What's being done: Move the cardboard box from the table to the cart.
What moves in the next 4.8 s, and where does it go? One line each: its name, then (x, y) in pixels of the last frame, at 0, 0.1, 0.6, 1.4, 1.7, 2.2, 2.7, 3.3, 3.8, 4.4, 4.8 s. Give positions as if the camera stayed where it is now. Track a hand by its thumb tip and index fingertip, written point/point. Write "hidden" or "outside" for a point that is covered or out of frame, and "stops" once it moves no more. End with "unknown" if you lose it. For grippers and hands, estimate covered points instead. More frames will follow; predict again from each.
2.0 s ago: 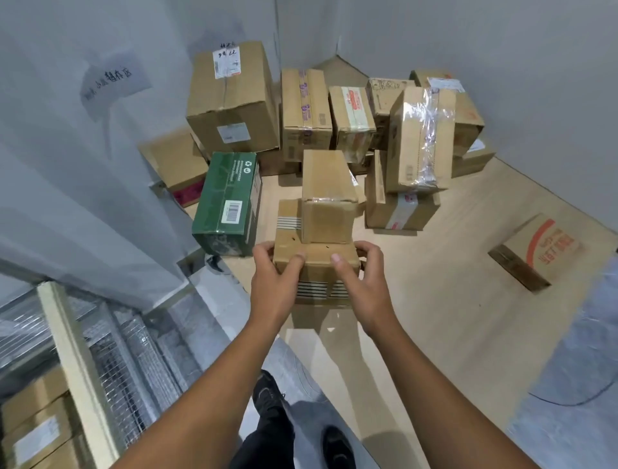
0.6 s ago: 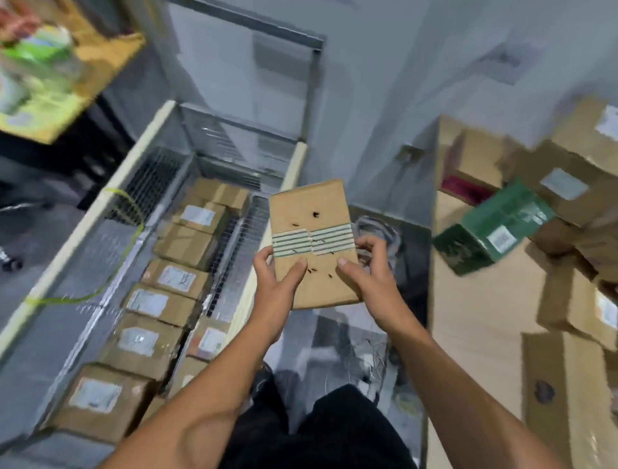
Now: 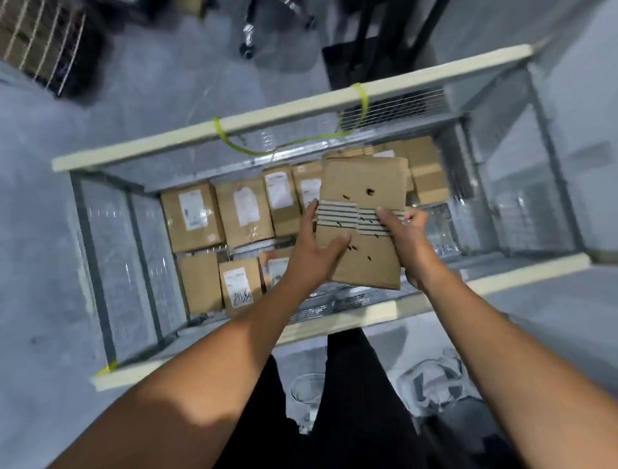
cardboard box with striped tape: (361, 220) (349, 213) (323, 256) stops
green box: outside outside outside outside outside outside outside outside outside outside (431, 200)
left hand: (352, 230)/(315, 201) (343, 225)/(305, 207) (320, 235)/(295, 227) (306, 250)/(291, 229) (314, 239)/(305, 215) (441, 437)/(468, 380) outside outside outside outside/(607, 434) (422, 235)/(391, 209)
right hand: (372, 207)/(395, 216) (359, 200)/(379, 201) (334, 253)/(339, 236) (319, 245)/(331, 234) (334, 228)/(350, 214) outside outside outside outside outside (454, 205)/(484, 164)

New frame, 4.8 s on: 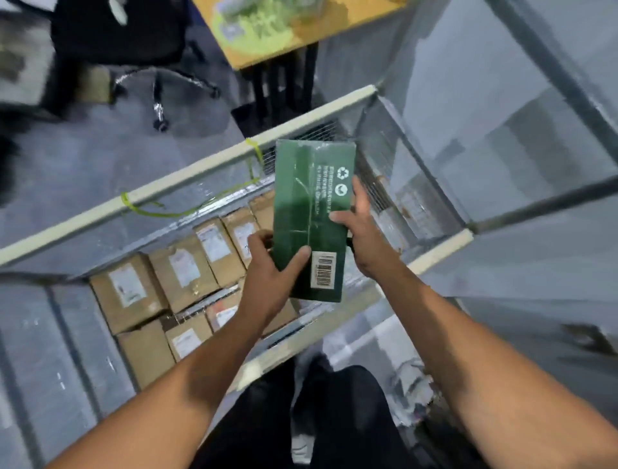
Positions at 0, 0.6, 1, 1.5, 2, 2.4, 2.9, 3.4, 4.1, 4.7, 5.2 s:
green box: (313, 219) (307, 274) (308, 282) (307, 281) (306, 277) (307, 273) (300, 283) stops
left hand: (308, 250)/(279, 235) (290, 255)/(283, 259) (288, 257)/(284, 259) (289, 260)/(285, 264) (288, 266)/(274, 256) (296, 254)/(285, 239) (322, 226)/(308, 207) (592, 373)/(585, 304) outside outside outside
right hand: (325, 218)/(346, 181) (297, 251)/(305, 237) (306, 261)/(304, 248) (301, 258)/(302, 246) (292, 248)/(302, 242) (297, 228)/(307, 223) (364, 212)/(380, 197) outside unknown

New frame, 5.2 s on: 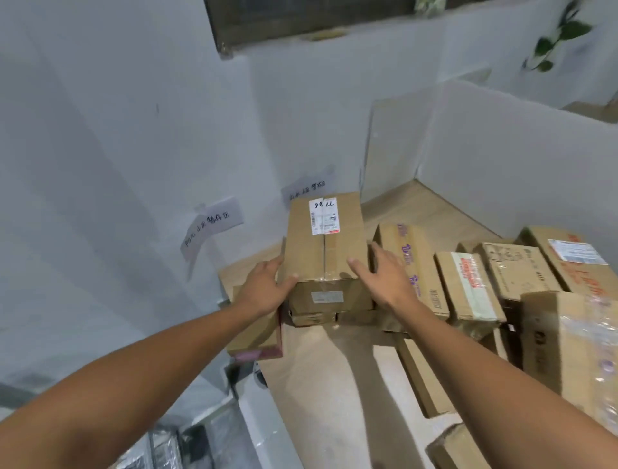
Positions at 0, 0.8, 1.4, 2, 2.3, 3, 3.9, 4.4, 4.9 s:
large cardboard box with white label: (326, 251) (135, 376) outside outside outside outside stops
left hand: (299, 273)/(284, 253) (95, 417)/(93, 401) outside outside outside outside outside outside outside
right hand: (350, 258)/(370, 241) (151, 371)/(182, 339) outside outside outside/(107, 461) outside outside outside outside/(335, 441)

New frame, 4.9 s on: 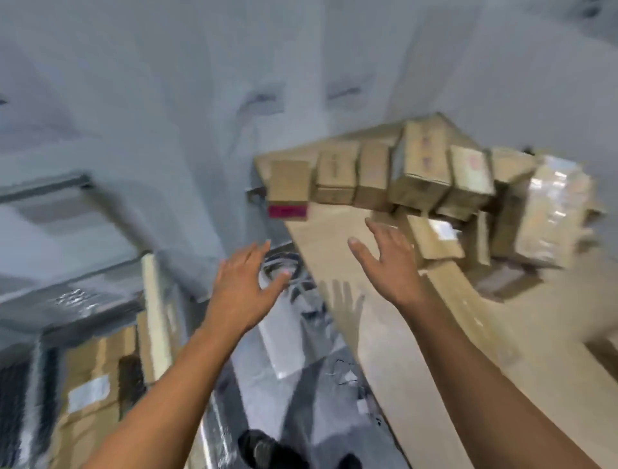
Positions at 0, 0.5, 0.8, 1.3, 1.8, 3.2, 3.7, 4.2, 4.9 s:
cardboard box with shiny crossed tape: (546, 213) (546, 213) (546, 213) (546, 216) (561, 220) outside (33, 370) (107, 377) (125, 364)
left hand: (289, 270)/(267, 247) (554, 315)/(526, 270) (571, 285)/(538, 247) (541, 236)/(508, 210) (573, 247)/(522, 219) outside (7, 401)/(18, 425) (97, 398)/(99, 411) (111, 382)/(114, 391)
right hand: (351, 237)/(366, 219) outside outside (581, 231)/(576, 232) (595, 243)/(596, 237) outside/(1, 346) (15, 334)/(40, 336) (97, 356)/(103, 352) (115, 347)/(128, 340)

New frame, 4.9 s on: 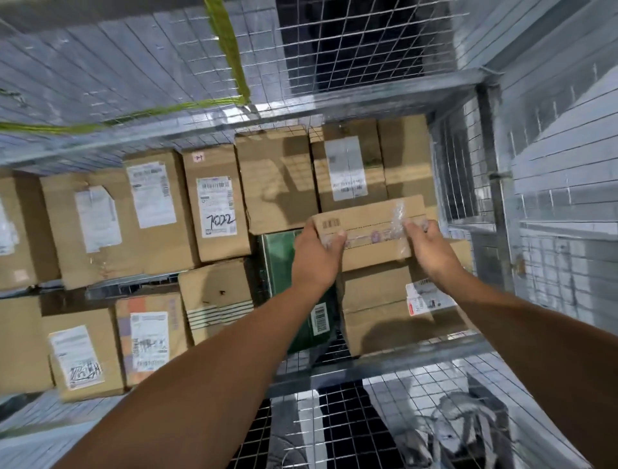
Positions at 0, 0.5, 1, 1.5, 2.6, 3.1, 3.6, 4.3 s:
cardboard box with shiny crossed tape: (371, 233) (379, 232) (368, 234) (364, 235) (364, 253) (385, 270) (365, 273) (364, 267)
left hand: (345, 229)/(330, 224) (350, 228)/(332, 221) (335, 229)/(320, 231) (328, 230)/(316, 235) (333, 242)/(316, 243) (358, 253)/(341, 263) (341, 260)/(310, 265) (342, 248)/(317, 226)
right hand: (408, 218)/(414, 226) (414, 219)/(420, 231) (403, 219)/(415, 237) (398, 218)/(406, 232) (401, 238)/(399, 245) (412, 248)/(414, 251) (397, 249)/(405, 255) (383, 256)/(406, 231)

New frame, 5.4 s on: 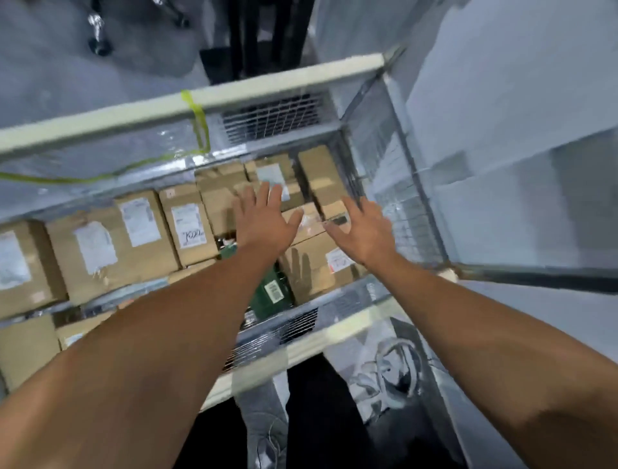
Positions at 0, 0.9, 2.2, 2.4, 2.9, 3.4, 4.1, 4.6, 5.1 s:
left hand: (300, 206)/(277, 182) outside outside outside outside unknown
right hand: (326, 221)/(346, 195) outside outside outside unknown

